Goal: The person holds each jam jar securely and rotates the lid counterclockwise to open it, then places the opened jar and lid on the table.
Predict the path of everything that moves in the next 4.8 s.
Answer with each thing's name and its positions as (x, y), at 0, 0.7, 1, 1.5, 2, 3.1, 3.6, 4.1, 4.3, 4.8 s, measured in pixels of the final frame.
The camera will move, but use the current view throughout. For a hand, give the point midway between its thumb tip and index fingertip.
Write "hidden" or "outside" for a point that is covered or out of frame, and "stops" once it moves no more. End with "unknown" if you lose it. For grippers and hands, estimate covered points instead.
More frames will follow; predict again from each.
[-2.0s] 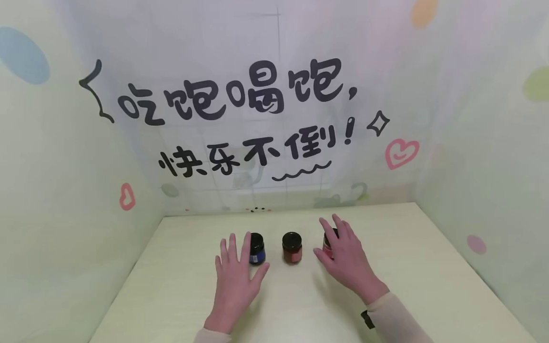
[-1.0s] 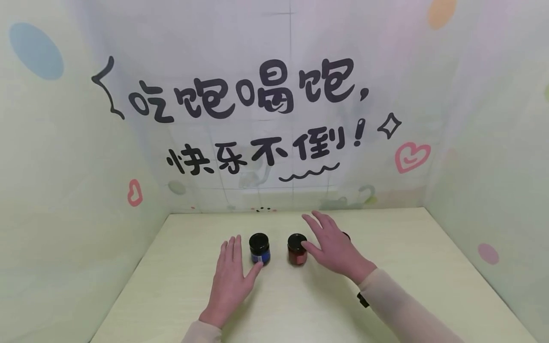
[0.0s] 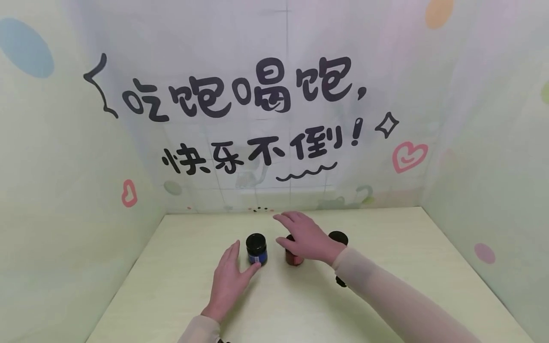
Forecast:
black jar lid: (256, 241) (256, 241) (256, 241) (256, 242) (257, 241) (257, 236) (263, 236) (269, 238) (271, 239) (277, 241)
left hand: (241, 252) (245, 250) (248, 250) (250, 251) (252, 250) (252, 244) (256, 244) (260, 245) (261, 245) (265, 247)
right hand: (268, 228) (261, 230) (260, 232) (259, 237) (254, 242) (254, 237) (259, 236) (265, 239) (266, 240) (272, 241)

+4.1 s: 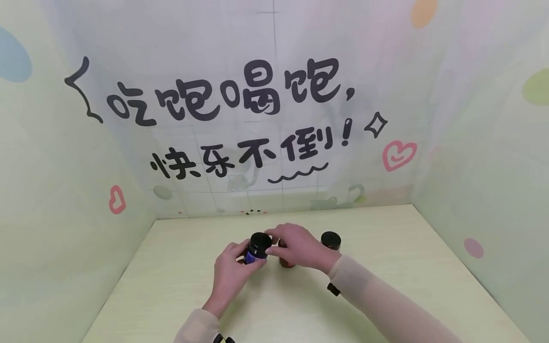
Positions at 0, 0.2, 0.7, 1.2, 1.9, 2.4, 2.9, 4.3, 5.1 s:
blue-labeled jam jar: (255, 253) (256, 253) (260, 256) (265, 260) (271, 262) (273, 265) (275, 268) stops
black jar lid: (261, 241) (263, 242) (269, 245) (276, 249) (283, 251) (284, 257) (286, 259) (290, 261) (291, 262)
left hand: (252, 248) (253, 248) (258, 250) (265, 255) (271, 259) (275, 261) (278, 263) (280, 266) (281, 267)
right hand: (257, 242) (259, 243) (265, 244) (270, 247) (273, 245) (276, 247) (277, 249) (280, 253) (282, 254)

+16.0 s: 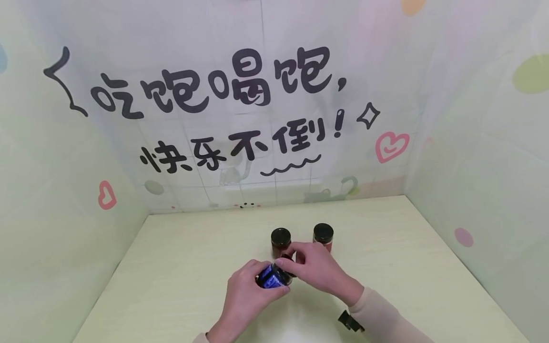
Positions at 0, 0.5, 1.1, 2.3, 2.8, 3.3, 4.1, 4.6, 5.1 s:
blue-labeled jam jar: (272, 277) (269, 278) (268, 278) (257, 275) (243, 273) (228, 270) (211, 267) (200, 264) (195, 262)
black jar lid: (287, 263) (284, 265) (285, 264) (300, 261) (312, 262) (327, 265) (352, 262) (361, 255) (368, 253)
left hand: (275, 277) (271, 277) (271, 277) (255, 274) (241, 271) (227, 266) (208, 262) (195, 258) (188, 258)
right hand: (273, 261) (269, 262) (270, 262) (288, 261) (301, 263) (315, 264) (340, 261) (349, 254) (357, 252)

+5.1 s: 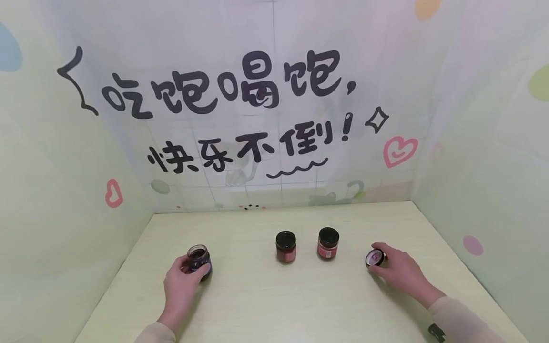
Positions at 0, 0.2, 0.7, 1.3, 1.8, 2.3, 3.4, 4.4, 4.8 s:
left hand: (193, 258) (192, 258) (192, 257) (192, 258) (191, 258) (187, 255) (190, 240) (218, 244) (233, 247)
right hand: (363, 257) (364, 257) (367, 261) (366, 266) (366, 266) (367, 261) (369, 235) (347, 224) (332, 224)

